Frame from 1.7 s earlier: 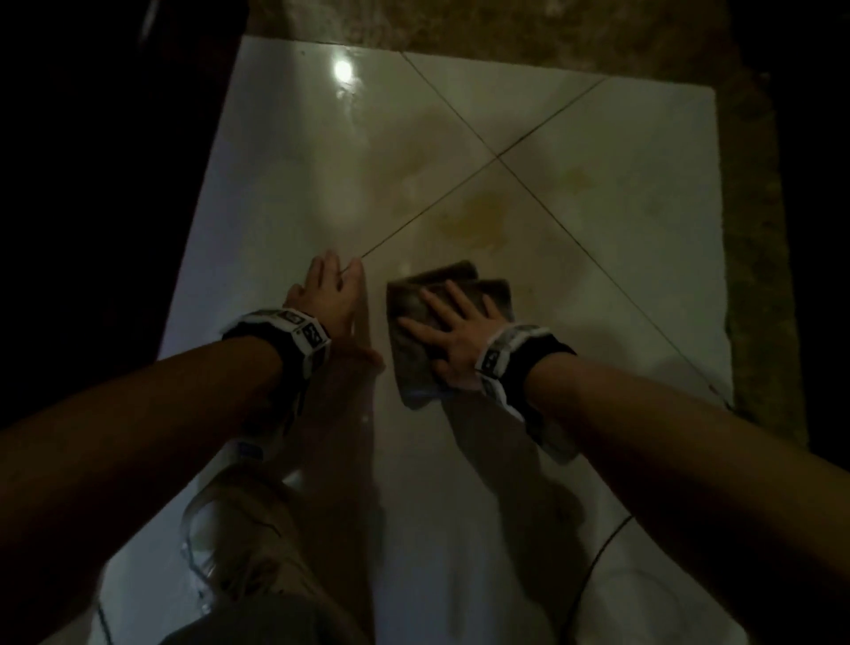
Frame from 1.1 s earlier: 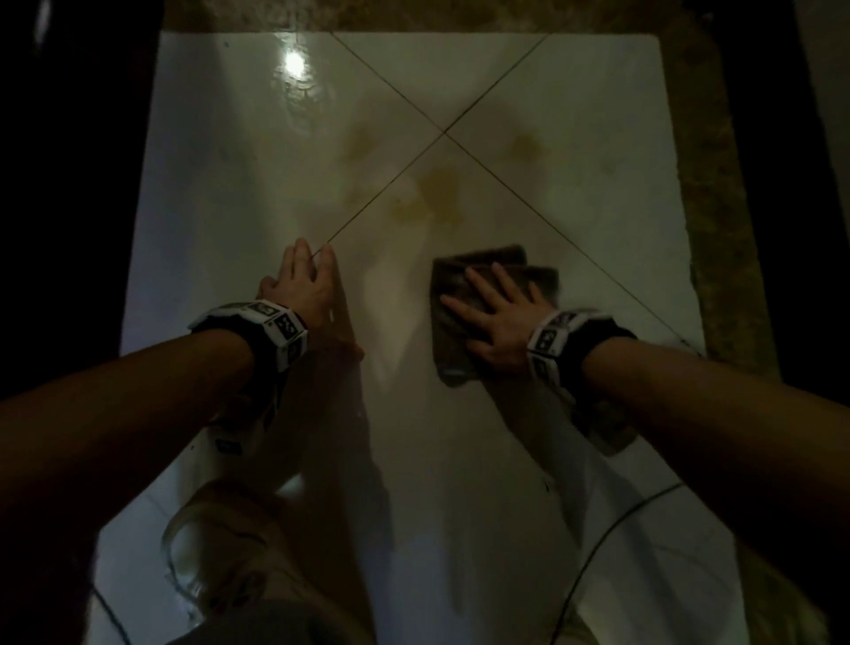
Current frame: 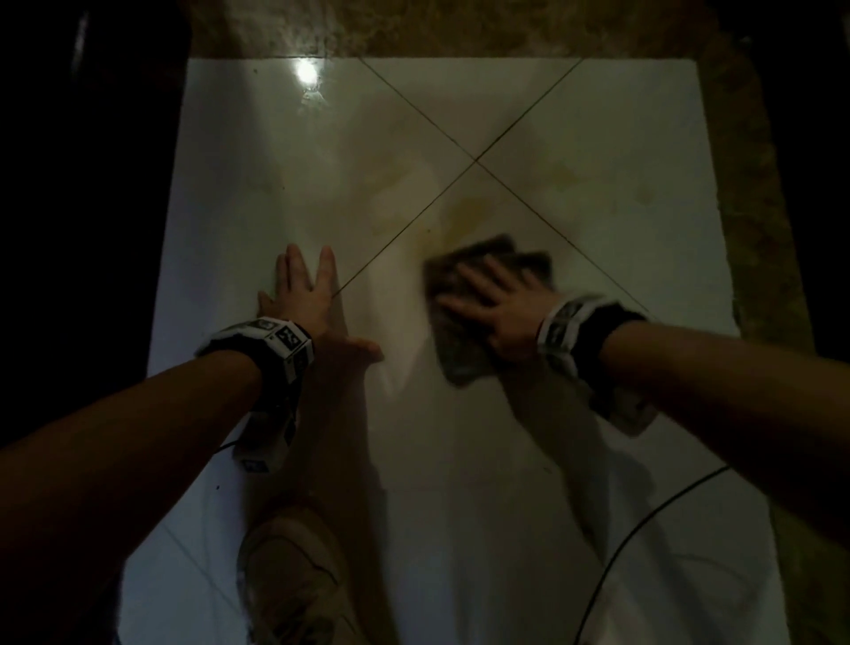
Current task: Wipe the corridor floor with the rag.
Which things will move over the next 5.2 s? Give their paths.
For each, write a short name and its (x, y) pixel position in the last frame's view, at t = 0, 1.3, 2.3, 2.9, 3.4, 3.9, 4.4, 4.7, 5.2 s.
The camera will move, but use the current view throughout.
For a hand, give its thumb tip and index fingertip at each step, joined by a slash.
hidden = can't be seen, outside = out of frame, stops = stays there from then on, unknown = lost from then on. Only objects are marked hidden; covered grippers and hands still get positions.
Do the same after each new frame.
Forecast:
folded gray rag: (486, 306) (478, 248) (527, 323) (582, 296) (585, 248) (608, 211) (596, 196) (467, 237) (454, 228)
left hand: (385, 355)/(325, 247) (380, 353)/(324, 247) (434, 353)/(405, 249) (446, 352)/(412, 246) (433, 346)/(409, 247) (420, 295)/(406, 241) (451, 358)/(412, 247) (439, 331)/(413, 247) (321, 347)/(238, 284)
right hand: (485, 343)/(444, 296) (455, 288)/(430, 237) (520, 365)/(489, 311) (565, 337)/(536, 277) (556, 294)/(538, 233) (566, 241)/(564, 186) (549, 228)/(552, 173) (443, 293)/(421, 229) (432, 256)/(405, 220)

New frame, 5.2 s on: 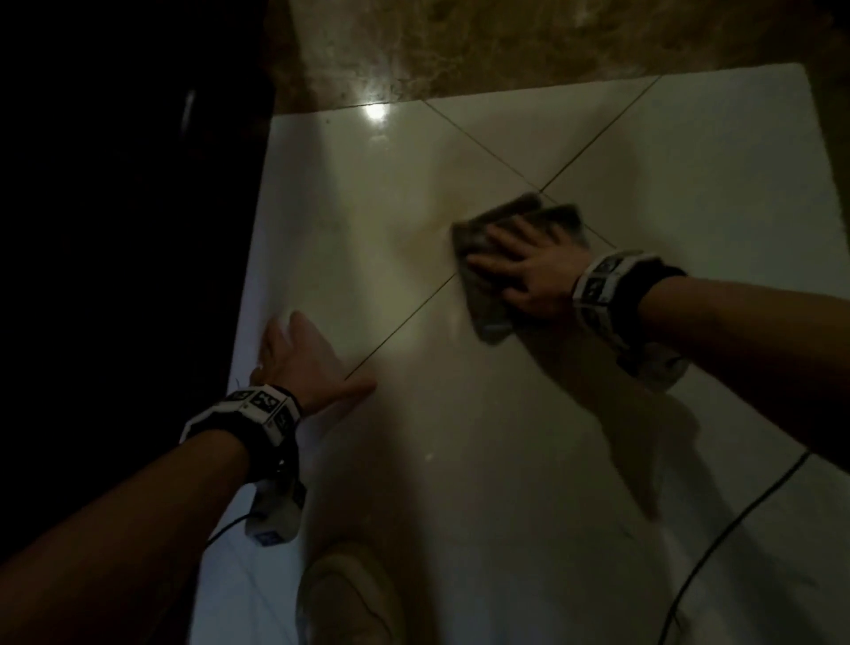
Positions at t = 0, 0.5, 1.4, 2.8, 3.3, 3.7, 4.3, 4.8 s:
folded gray rag: (518, 263) (439, 311) (441, 279) (413, 243) (357, 216) (410, 190) (434, 222) (358, 152)
left hand: (381, 385)/(306, 320) (375, 384)/(290, 317) (372, 390)/(286, 323) (349, 336)/(276, 256) (340, 330)/(282, 259) (336, 329)/(289, 264) (346, 256)/(299, 177) (340, 247)/(302, 185)
right hand: (494, 293)/(466, 256) (437, 346)/(395, 310) (416, 327)/(390, 280) (380, 281)/(361, 236) (344, 265)/(311, 229) (383, 229)/(361, 187) (414, 264)/(381, 218) (349, 192)/(313, 160)

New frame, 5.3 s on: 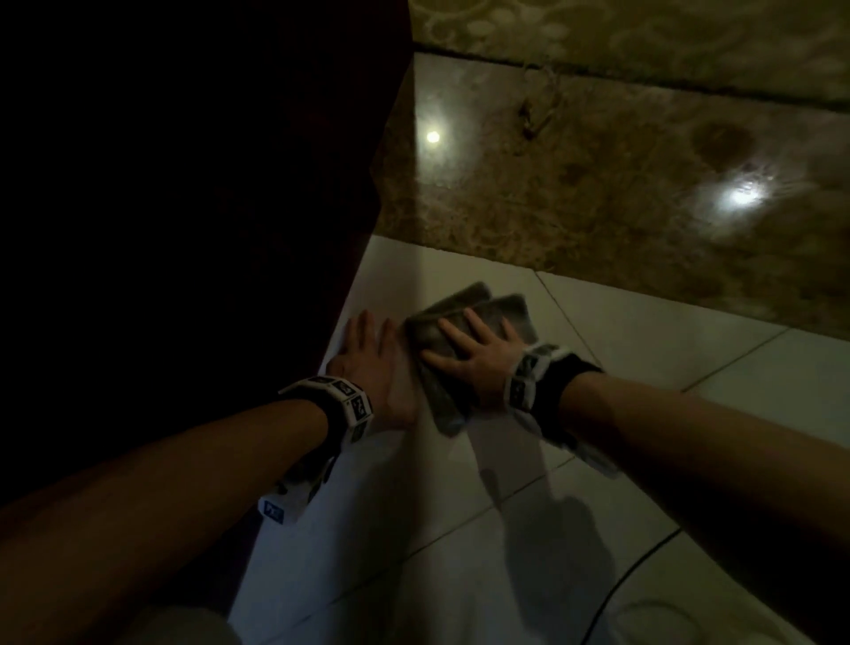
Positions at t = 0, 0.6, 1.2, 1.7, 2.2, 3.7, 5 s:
folded gray rag: (471, 354) (587, 358) (633, 424) (670, 467) (754, 370) outside (657, 533)
left hand: (417, 416)/(387, 318) (415, 424)/(386, 319) (465, 421)/(438, 312) (516, 429)/(490, 323) (517, 428)/(489, 322) (466, 364)/(478, 335) (499, 400)/(490, 320)
right hand: (459, 416)/(422, 351) (552, 376)/(536, 330) (599, 463)/(584, 398) (623, 512)/(614, 437) (688, 393)/(709, 336) (805, 406)/(829, 367) (628, 596)/(594, 527)

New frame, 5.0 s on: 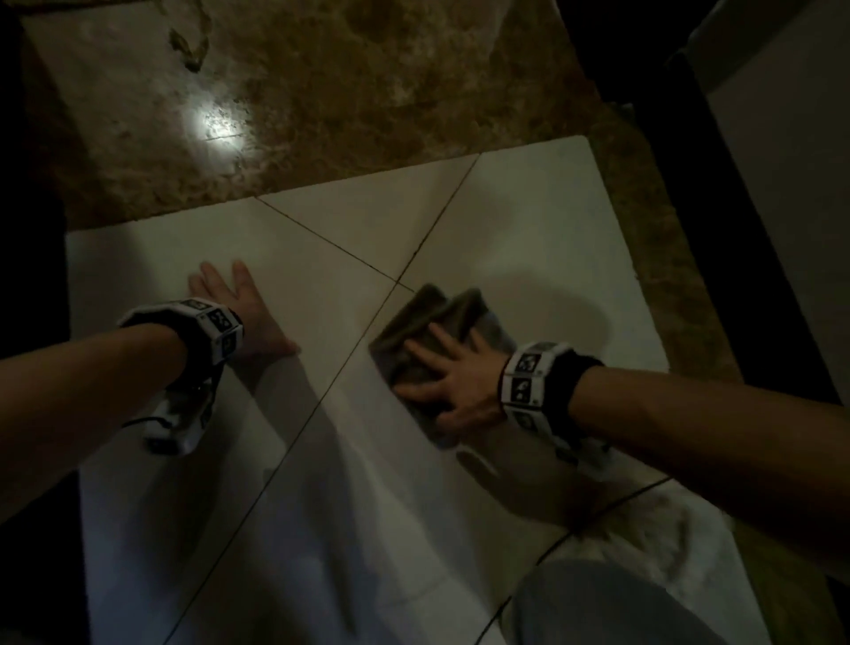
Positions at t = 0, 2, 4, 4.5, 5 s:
folded gray rag: (442, 362) (493, 600) hidden outside outside
left hand: (283, 329)/(228, 260) (201, 606)/(128, 580) outside outside outside
right hand: (436, 421)/(400, 387) (555, 637)/(497, 639) unknown

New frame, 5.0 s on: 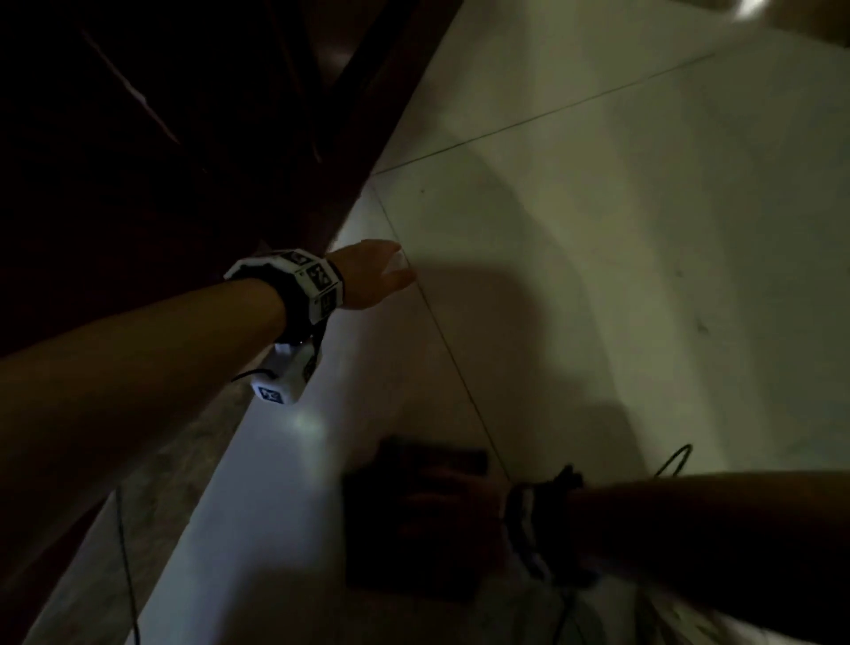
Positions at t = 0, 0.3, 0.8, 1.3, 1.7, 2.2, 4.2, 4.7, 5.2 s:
folded gray rag: (414, 519) (550, 345) (606, 444) (590, 479) (629, 382) (391, 402) (388, 454) (425, 361) (419, 365)
left hand: (411, 269)/(390, 239) (451, 283)/(419, 267) (559, 332)/(557, 241) (552, 337)/(539, 249) (501, 311)/(478, 255) (372, 314)/(348, 254) (265, 451)/(230, 397) (384, 366)/(347, 350) (365, 383)/(354, 386)
right hand: (435, 416)/(408, 397) (539, 399)/(511, 347) (608, 500)/(578, 460) (575, 548)/(554, 479) (598, 411)/(586, 366) (396, 477)/(356, 436) (427, 515)/(373, 516) (456, 341)/(434, 284) (412, 315)/(414, 300)

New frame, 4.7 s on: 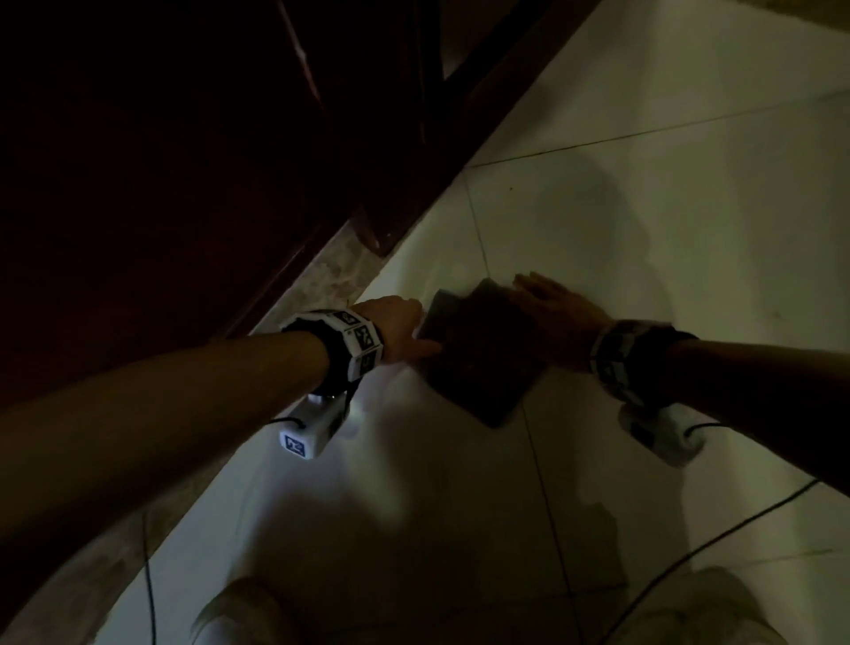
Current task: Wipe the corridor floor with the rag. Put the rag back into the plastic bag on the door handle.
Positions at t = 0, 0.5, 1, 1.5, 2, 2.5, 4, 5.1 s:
folded gray rag: (481, 351) (474, 353) (467, 360) (521, 325) outside hidden hidden hidden
left hand: (442, 345)/(411, 324) (421, 357)/(410, 358) (420, 365)/(405, 367) (478, 323)/(472, 330) outside unknown
right hand: (515, 338)/(504, 279) (477, 305)/(482, 292) (454, 325)/(475, 314) (545, 321)/(554, 309) outside unknown

